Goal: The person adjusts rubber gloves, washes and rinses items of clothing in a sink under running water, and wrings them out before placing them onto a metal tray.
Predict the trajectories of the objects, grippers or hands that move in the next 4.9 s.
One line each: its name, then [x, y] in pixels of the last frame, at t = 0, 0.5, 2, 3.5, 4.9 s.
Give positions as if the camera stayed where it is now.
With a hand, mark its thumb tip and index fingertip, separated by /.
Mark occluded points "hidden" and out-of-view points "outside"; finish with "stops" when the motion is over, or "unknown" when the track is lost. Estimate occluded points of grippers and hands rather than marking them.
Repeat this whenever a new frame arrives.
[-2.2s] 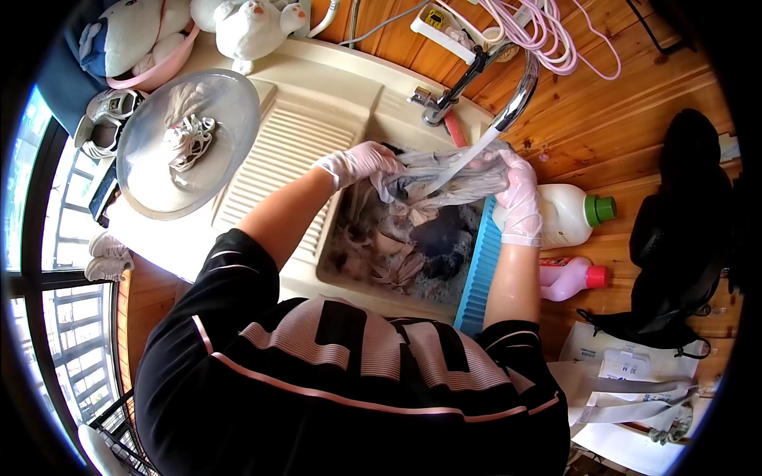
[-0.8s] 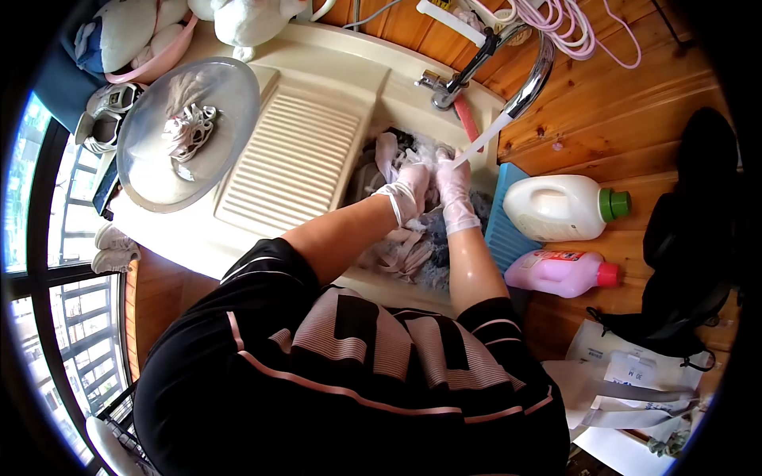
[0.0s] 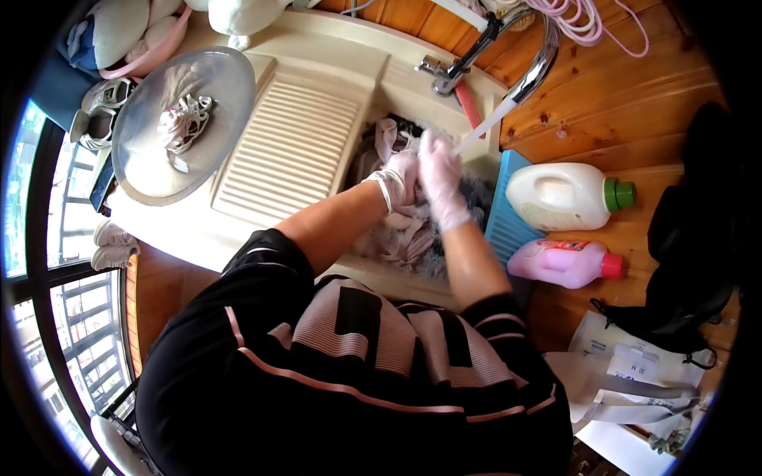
light gray garment: [419, 152] [429, 149] [390, 114] [402, 164] [198, 122]
left hand: [432, 160]/[436, 167] [403, 165]/[403, 172] [424, 149]/[436, 121] [434, 203]/[434, 198] [391, 167]/[386, 154]
right hand: [426, 132]/[428, 147] [454, 138]/[458, 119] [452, 148]/[449, 143] [398, 158]/[412, 163] [429, 196]/[435, 187]

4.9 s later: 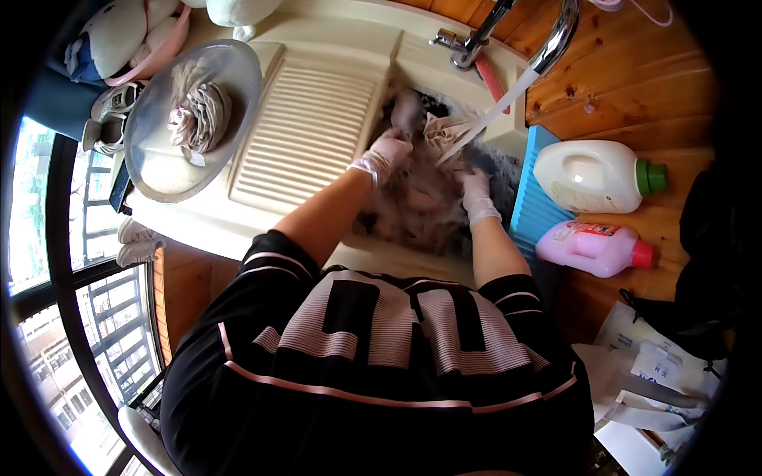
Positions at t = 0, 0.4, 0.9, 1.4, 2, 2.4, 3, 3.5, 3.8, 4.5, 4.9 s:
dark navy garment: [495, 181] [482, 182] [458, 134] [451, 102] [453, 127] [443, 108] [448, 121] [442, 130] [438, 132] [431, 132] [406, 151]
left hand: [412, 146]/[407, 132] [419, 142]/[413, 134] [445, 137]/[450, 147] [423, 52]/[430, 50] [429, 31]/[443, 32] [440, 69]/[429, 59] [419, 84]/[435, 95] [436, 111]/[448, 112] [434, 109]/[450, 116] [433, 74]/[420, 58] outside
right hand: [454, 175]/[461, 165] [461, 194]/[475, 191] [476, 107]/[468, 109] [517, 113]/[518, 120] [531, 106]/[535, 98] [512, 97]/[514, 77] [491, 141]/[499, 108] [427, 125]/[443, 117] [433, 123]/[438, 115] [449, 144]/[458, 128] [394, 153]/[408, 137]

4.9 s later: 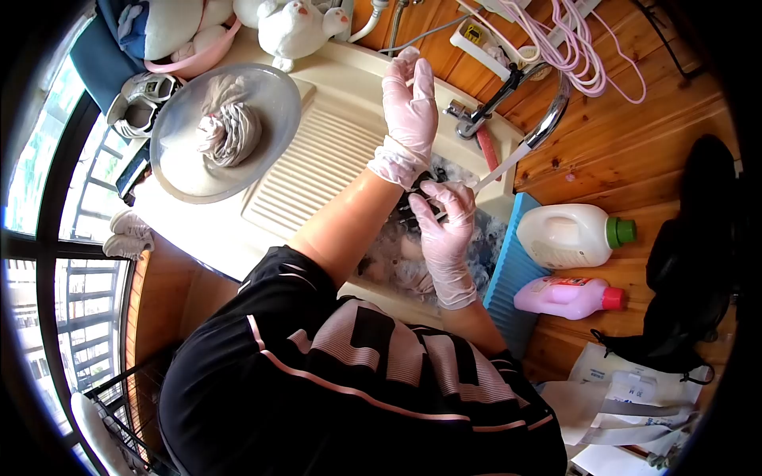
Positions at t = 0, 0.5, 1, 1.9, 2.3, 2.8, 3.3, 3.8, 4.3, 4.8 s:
dark navy garment: [423, 199] [419, 186] [417, 176] stops
left hand: [423, 65]/[416, 54] outside outside outside outside outside outside outside [456, 118]/[454, 89] [374, 140]/[380, 121]
right hand: [411, 200]/[425, 188] [414, 182]/[419, 182] [406, 199]/[413, 195] [402, 192]/[416, 190] [382, 229]/[392, 221] [389, 251]/[406, 244] [386, 254]/[395, 243] [379, 234]/[376, 219] [375, 145]/[380, 132] [354, 150]/[357, 155]

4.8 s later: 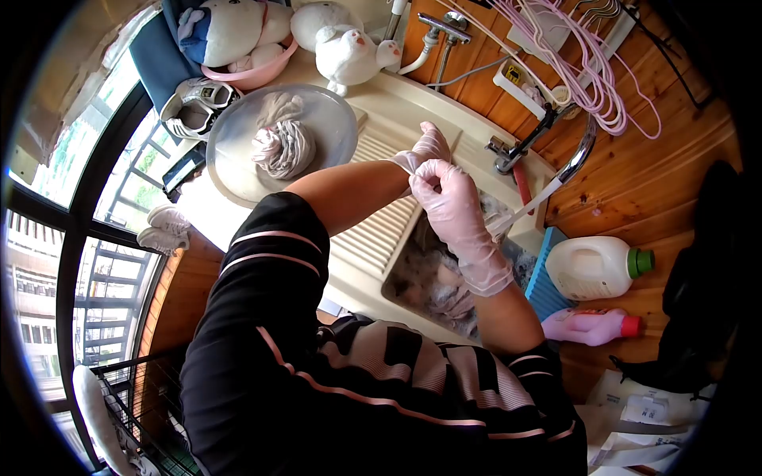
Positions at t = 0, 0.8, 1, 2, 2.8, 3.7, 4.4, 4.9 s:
dark navy garment: [463, 202] [463, 202] [463, 202] [463, 202] [463, 202] [487, 208] [487, 222] [473, 197]
left hand: [422, 169]/[428, 152] [445, 72]/[467, 86] [428, 55]/[462, 64] [505, 209]/[510, 220] [432, 287]/[438, 282] [489, 192]/[500, 203] [487, 198]/[495, 205] [449, 166]/[448, 156]
right hand: [413, 175]/[415, 179] [396, 215]/[395, 199] [418, 198]/[426, 190] [502, 217]/[499, 214] [434, 252]/[448, 242] [475, 212]/[485, 201] [499, 203]/[496, 207] [504, 227]/[506, 214]

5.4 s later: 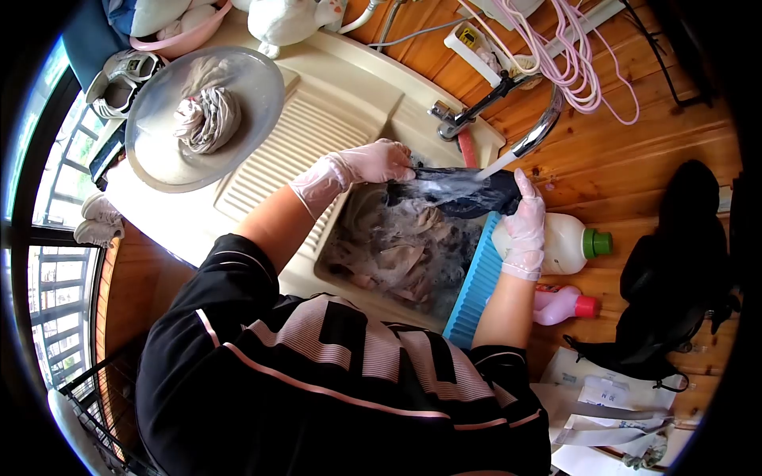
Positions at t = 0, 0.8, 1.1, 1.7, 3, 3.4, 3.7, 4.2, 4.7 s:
dark navy garment: [458, 192] [463, 167] [453, 170] [455, 149] [440, 160] [458, 168] [474, 180] [459, 188] [440, 185]
left hand: [412, 177]/[408, 171] [430, 108]/[432, 115] [436, 138]/[435, 129] [423, 104]/[428, 90] [383, 73]/[399, 75] [428, 135]/[423, 121] [479, 138]/[492, 141] [448, 128]/[459, 143] [438, 161]/[449, 170]
right hand: [522, 172]/[509, 170] [533, 164]/[517, 162] [533, 156]/[519, 152] [537, 172]/[531, 173] [502, 159]/[500, 149] [515, 182]/[516, 176] [517, 181]/[515, 161] [475, 155]/[484, 147] [434, 177]/[443, 170]

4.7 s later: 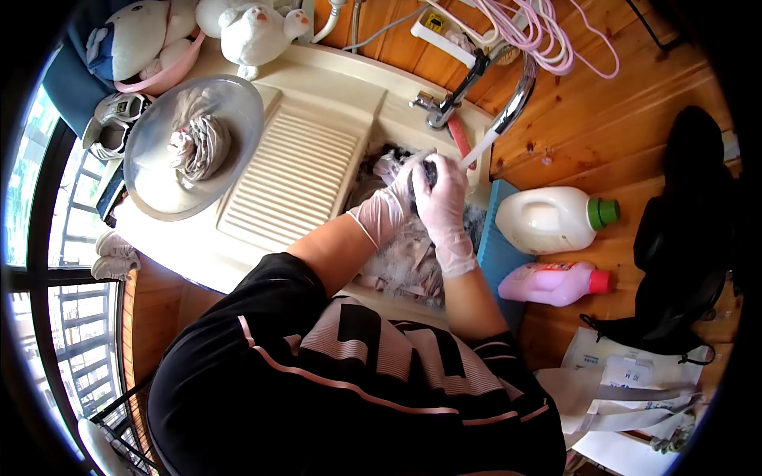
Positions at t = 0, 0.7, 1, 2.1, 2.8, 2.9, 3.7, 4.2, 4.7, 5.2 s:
dark navy garment: [426, 176] [421, 184] [435, 179] [437, 186] [411, 190] [409, 184] [198, 103] [212, 171] stops
pale pink garment: [413, 262] [413, 262] [413, 262] [413, 262] [413, 262] [413, 262] [413, 262] [402, 249] [408, 245] [411, 232]
left hand: [428, 152]/[440, 159] [407, 186]/[395, 182] [420, 183]/[406, 144] [442, 165]/[453, 173] [425, 217]/[419, 216] [413, 219]/[404, 213] [201, 120]/[185, 103] [326, 164]/[324, 152] [381, 217]/[372, 200] [402, 209]/[402, 200]
right hand: [419, 169]/[427, 160] [440, 161]/[442, 157] [451, 167]/[450, 160] [478, 182]/[466, 172] [415, 153]/[414, 152] [401, 156]/[403, 156] [398, 227]/[404, 208] [409, 226]/[412, 223] [442, 234]/[465, 235] [450, 189]/[447, 189]

